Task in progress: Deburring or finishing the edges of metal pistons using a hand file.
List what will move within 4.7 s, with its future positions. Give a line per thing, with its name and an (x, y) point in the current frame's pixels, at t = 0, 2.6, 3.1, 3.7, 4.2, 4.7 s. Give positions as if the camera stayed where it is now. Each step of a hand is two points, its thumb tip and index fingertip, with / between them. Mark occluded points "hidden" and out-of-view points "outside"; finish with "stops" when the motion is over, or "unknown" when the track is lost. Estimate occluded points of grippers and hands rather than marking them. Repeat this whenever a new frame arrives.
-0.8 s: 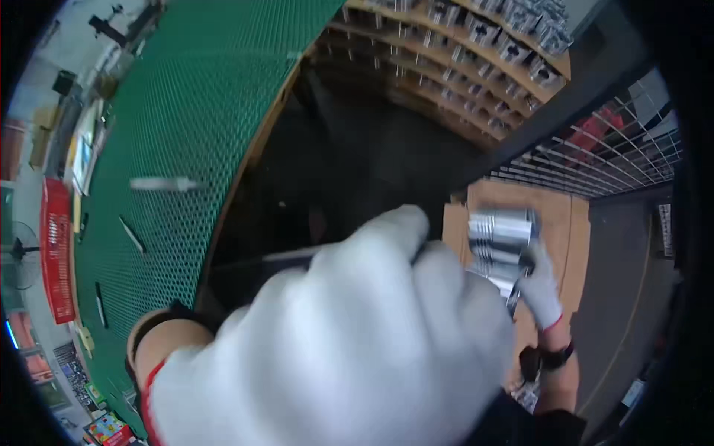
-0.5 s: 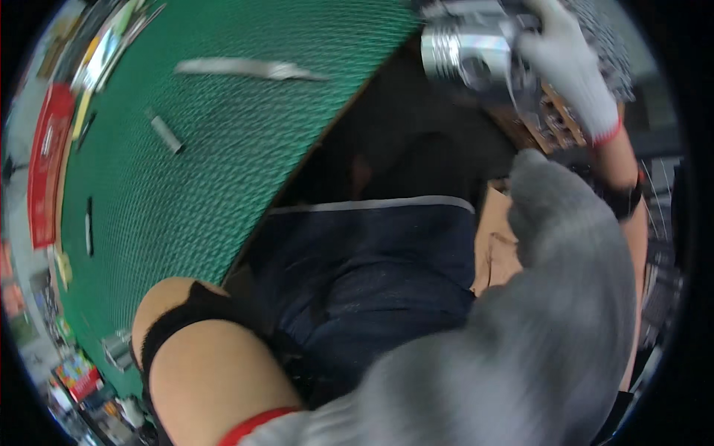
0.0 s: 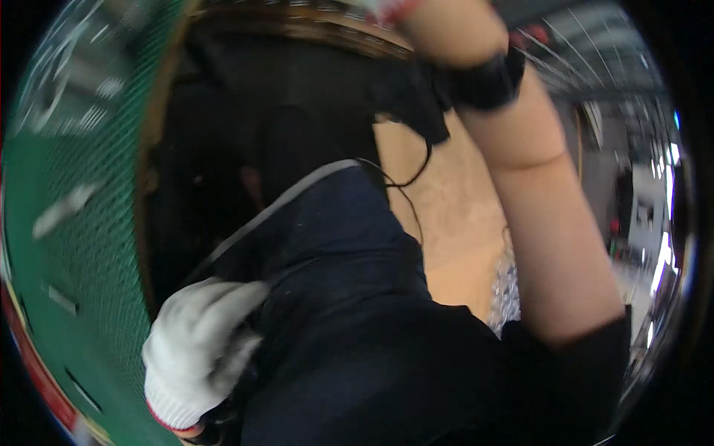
narrow folded cardboard strip: hidden (503, 165) (501, 158) (498, 150) (469, 141) hidden

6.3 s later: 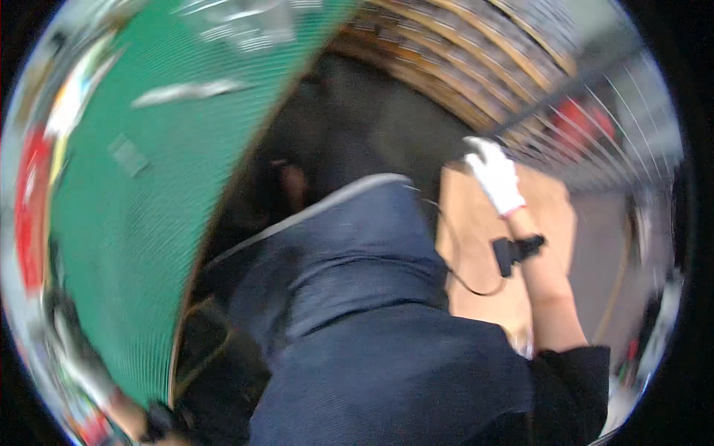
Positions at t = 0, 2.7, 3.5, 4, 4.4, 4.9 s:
large cardboard sheet: (502, 245) hidden outside (299, 390) (259, 386) (253, 387)

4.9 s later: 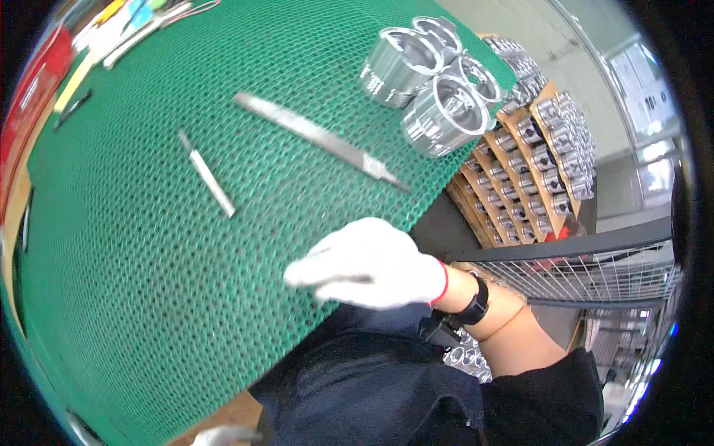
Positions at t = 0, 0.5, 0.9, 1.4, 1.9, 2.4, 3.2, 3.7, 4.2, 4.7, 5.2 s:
metal piston: (444, 115) (444, 115) (418, 165) (229, 377) (214, 380) (162, 366) (182, 367) (211, 371) (193, 363) (211, 349) (230, 366)
small metal deburring scraper: (207, 175) (207, 175) (207, 175) (207, 175) (207, 175) (241, 179) (254, 271) (267, 329) (278, 302) (292, 270) (307, 234)
left hand: outside/(241, 427) (409, 237)/(446, 153) (429, 199)/(401, 170) (265, 400)/(223, 356) (253, 414)/(212, 373) (224, 377)/(184, 366) (166, 363)/(156, 355) (271, 399)/(241, 397) (246, 398)/(212, 389) (263, 396)/(236, 380) (170, 307)/(181, 261)
right hand: (315, 296)/(289, 278) (374, 317)/(343, 311) (443, 278)/(427, 270) (369, 334)/(342, 332) (203, 353)/(165, 322) (199, 159)/(194, 125) (249, 294)/(199, 315) (288, 336)/(278, 331) (329, 269)/(270, 251) (297, 298)/(269, 295) (319, 240)/(284, 235)

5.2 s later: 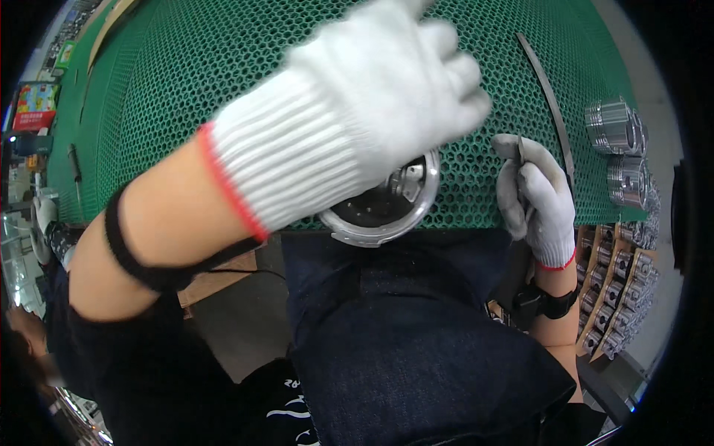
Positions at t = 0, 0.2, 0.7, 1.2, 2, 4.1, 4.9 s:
metal piston: (382, 190) (369, 174) (369, 174) (369, 165) (383, 156) (123, 108) (123, 108)
metal piston: (629, 182) (629, 182) (629, 182) (629, 182) (629, 182) (364, 205) (370, 147)
flat metal hand file: (551, 103) (551, 103) (514, 136) (513, 120) (486, 57) (483, 66) (483, 66)
small metal deburring scraper: (521, 156) hidden hidden hidden hidden (448, 214) (497, 182)
left hand: (392, 89)/(457, 69) (318, 103)/(394, 51) (313, 372)/(337, 248) (357, 232)/(353, 196) (351, 219)/(348, 170) (400, 271)/(390, 247) (389, 230)/(388, 195)
right hand: (525, 167)/(494, 143) (544, 170)/(527, 141) (516, 208)/(539, 161) (540, 219)/(551, 169) (532, 128)/(534, 88) (470, 232)/(442, 209) (463, 194)/(443, 165)

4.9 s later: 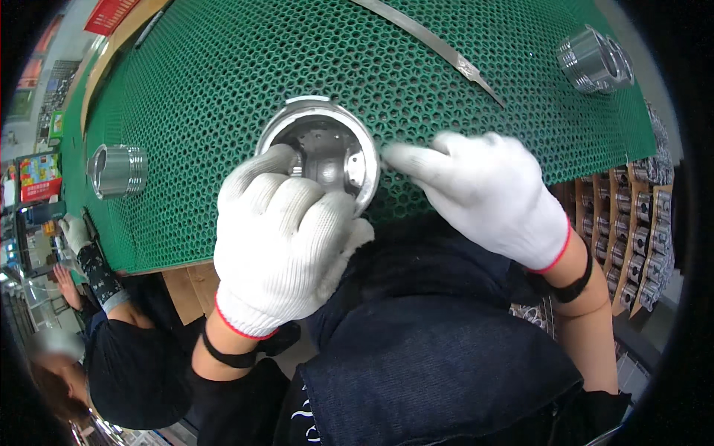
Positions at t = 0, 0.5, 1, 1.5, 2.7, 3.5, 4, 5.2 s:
metal piston: (318, 158) (327, 168) (322, 172) (322, 172) (322, 172) (322, 172) (317, 165) (326, 187)
flat metal hand file: (433, 42) (433, 42) (433, 42) (433, 42) (433, 42) (433, 42) (400, 30) (422, 42)
small metal deburring scraper: (466, 155) (489, 129) (494, 135) (510, 145) hidden hidden (442, 89) hidden
left hand: (355, 232)/(341, 199) (294, 197)/(311, 161) (249, 177)/(282, 115) (294, 288)/(288, 237) (219, 210)/(208, 181) (260, 203)/(245, 151) (285, 171)/(293, 142) (276, 211)/(264, 172)
right hand: (432, 178)/(403, 153) (491, 137)/(458, 122) (498, 148)/(463, 129) (514, 154)/(479, 134) (504, 268)/(497, 272) (588, 243)/(589, 224) (470, 86)/(456, 69) (489, 100)/(479, 72)

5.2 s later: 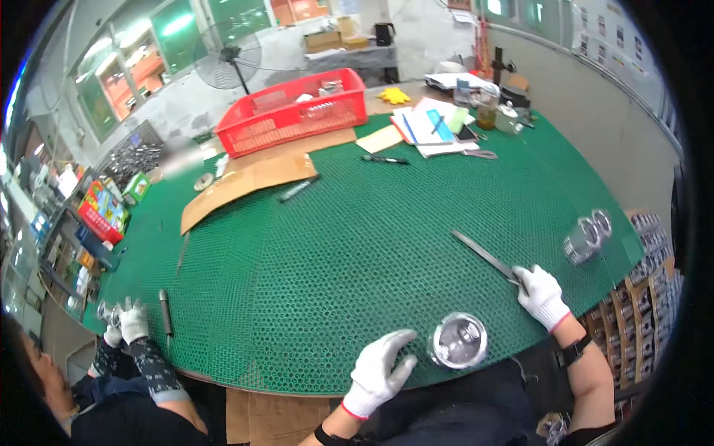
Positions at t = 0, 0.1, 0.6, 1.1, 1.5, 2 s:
metal piston: (457, 341) (457, 341) (448, 333) (441, 333) (443, 336) (449, 338)
flat metal hand file: (486, 256) (486, 256) (466, 269) (403, 259) (464, 262) (464, 262)
left hand: (411, 357)/(408, 333) (407, 356)/(406, 332) (425, 351)/(419, 319) (434, 330)/(426, 308) (424, 403)/(431, 364) (431, 371)/(451, 350)
right hand: (522, 286)/(517, 270) (523, 283)/(515, 263) (510, 302)/(498, 278) (447, 287)/(430, 269) (547, 318)/(540, 307) (535, 426)/(528, 431)

